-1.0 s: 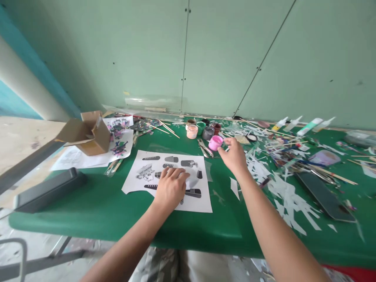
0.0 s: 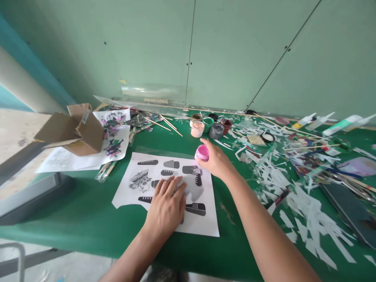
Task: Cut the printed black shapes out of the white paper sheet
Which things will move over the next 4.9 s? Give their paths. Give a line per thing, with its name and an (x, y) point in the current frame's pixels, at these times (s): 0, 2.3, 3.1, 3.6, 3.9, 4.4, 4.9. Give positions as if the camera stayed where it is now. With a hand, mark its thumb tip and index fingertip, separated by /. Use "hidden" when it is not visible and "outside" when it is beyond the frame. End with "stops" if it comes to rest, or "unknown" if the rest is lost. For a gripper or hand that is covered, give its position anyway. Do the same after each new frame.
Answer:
pink craft knife: (281, 197) (281, 197) (273, 204) (282, 193) (227, 196) (235, 194) (235, 193)
right hand: (199, 158)/(198, 139) (223, 147)/(224, 142) (272, 192)/(274, 194) (284, 196)/(269, 186) (224, 199)/(220, 194) (228, 201)/(237, 190) (231, 200)/(236, 183)

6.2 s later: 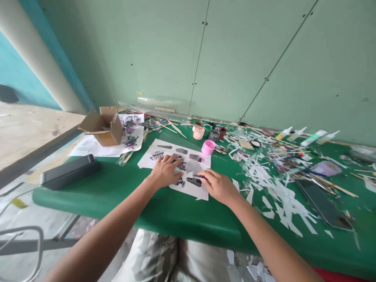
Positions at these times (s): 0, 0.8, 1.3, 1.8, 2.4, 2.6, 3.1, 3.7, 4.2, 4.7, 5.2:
pink craft knife: (201, 177) (201, 159) (199, 165) (199, 166) (199, 166) (199, 167) (200, 167) (201, 167) (202, 167) (205, 168) (208, 170)
left hand: (181, 171)/(184, 159) (185, 156)/(191, 153) (189, 167)/(192, 154) stops
right hand: (203, 178)/(196, 176) (203, 161)/(196, 162) (202, 166)/(196, 168) (201, 166)/(197, 169) (203, 167)/(201, 173) (203, 169)/(201, 173) (205, 169)/(202, 174) (206, 168)/(202, 173) (208, 168)/(204, 173) (211, 169)/(206, 173) (213, 172)/(209, 176)

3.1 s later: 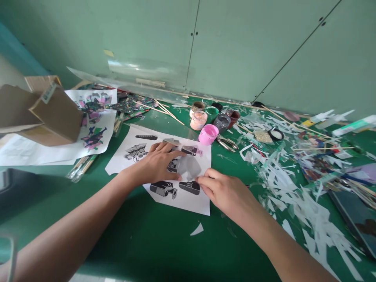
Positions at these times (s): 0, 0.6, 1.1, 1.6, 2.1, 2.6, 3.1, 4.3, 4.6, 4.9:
pink craft knife: (197, 180) (199, 180) (200, 181) (204, 182) (208, 185) (220, 194) (204, 166) (207, 172) (215, 175) (204, 180)
right hand: (204, 183)/(199, 187) (206, 183)/(199, 186) (209, 183)/(202, 186) (213, 184)/(205, 186) (217, 188)/(210, 190) (227, 190)/(221, 196) (194, 175)/(185, 179) (199, 176)/(189, 179) (207, 177)/(197, 181) (213, 181)/(205, 185)

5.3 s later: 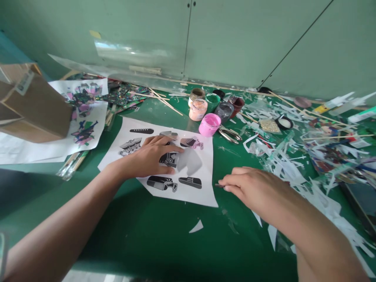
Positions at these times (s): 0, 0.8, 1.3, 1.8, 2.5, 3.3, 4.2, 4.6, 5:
pink craft knife: (220, 186) (187, 182) (183, 185) (183, 185) (192, 191) (224, 174) (201, 181) stops
left hand: (173, 170)/(183, 152) (167, 182)/(185, 154) (167, 181)/(185, 155) unknown
right hand: (228, 182)/(220, 187) (190, 188)/(184, 183) (187, 191)/(181, 189) (189, 194)/(183, 191) (206, 198)/(191, 197) (222, 180)/(213, 176) (199, 185)/(195, 178) (198, 188)/(192, 182) (199, 187)/(191, 180)

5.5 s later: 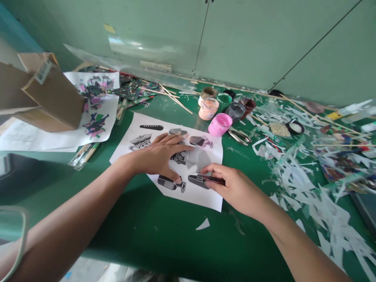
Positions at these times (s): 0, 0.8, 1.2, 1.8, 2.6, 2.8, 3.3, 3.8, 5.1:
pink craft knife: (211, 179) (209, 174) (209, 176) (212, 169) (213, 177) (217, 173) (224, 168) (222, 163) (334, 146)
white paper sheet with printed black shapes: (174, 158) (174, 158) (174, 158) (173, 155) (172, 158) (171, 157) (169, 157) (167, 155) (161, 161)
paper cutout with a black shape: hidden hidden hidden hidden hidden hidden (209, 171) (207, 163) (182, 165)
left hand: (178, 181)/(193, 149) (181, 179)/(193, 148) (181, 180)/(193, 148) (181, 180)/(194, 148) (187, 191)/(198, 147) (187, 191)/(197, 147) (187, 188)/(197, 147) (192, 152)/(194, 150) (183, 167)/(175, 167)
right hand: (207, 182)/(200, 178) (200, 178)/(200, 174) (202, 180)/(200, 178) (205, 172)/(203, 170) (208, 180)/(201, 171) (210, 175)/(204, 167) (216, 173)/(209, 164) (212, 164)/(210, 161) (299, 126)/(276, 138)

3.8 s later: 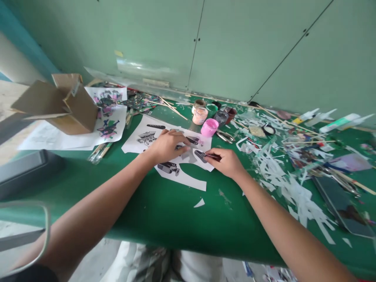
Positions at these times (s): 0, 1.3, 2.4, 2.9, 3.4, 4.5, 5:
pink craft knife: (213, 157) (278, 134) hidden outside outside (244, 206) (247, 203)
paper cutout with a black shape: (201, 157) (182, 156) outside outside (362, 216) (138, 159) (138, 159)
left hand: (189, 148)/(190, 147) (182, 157)/(176, 158) outside unknown
right hand: (205, 158)/(203, 156) (255, 123)/(245, 132) outside outside (369, 226)/(373, 235) (250, 213)/(242, 210) (255, 213)/(248, 208)

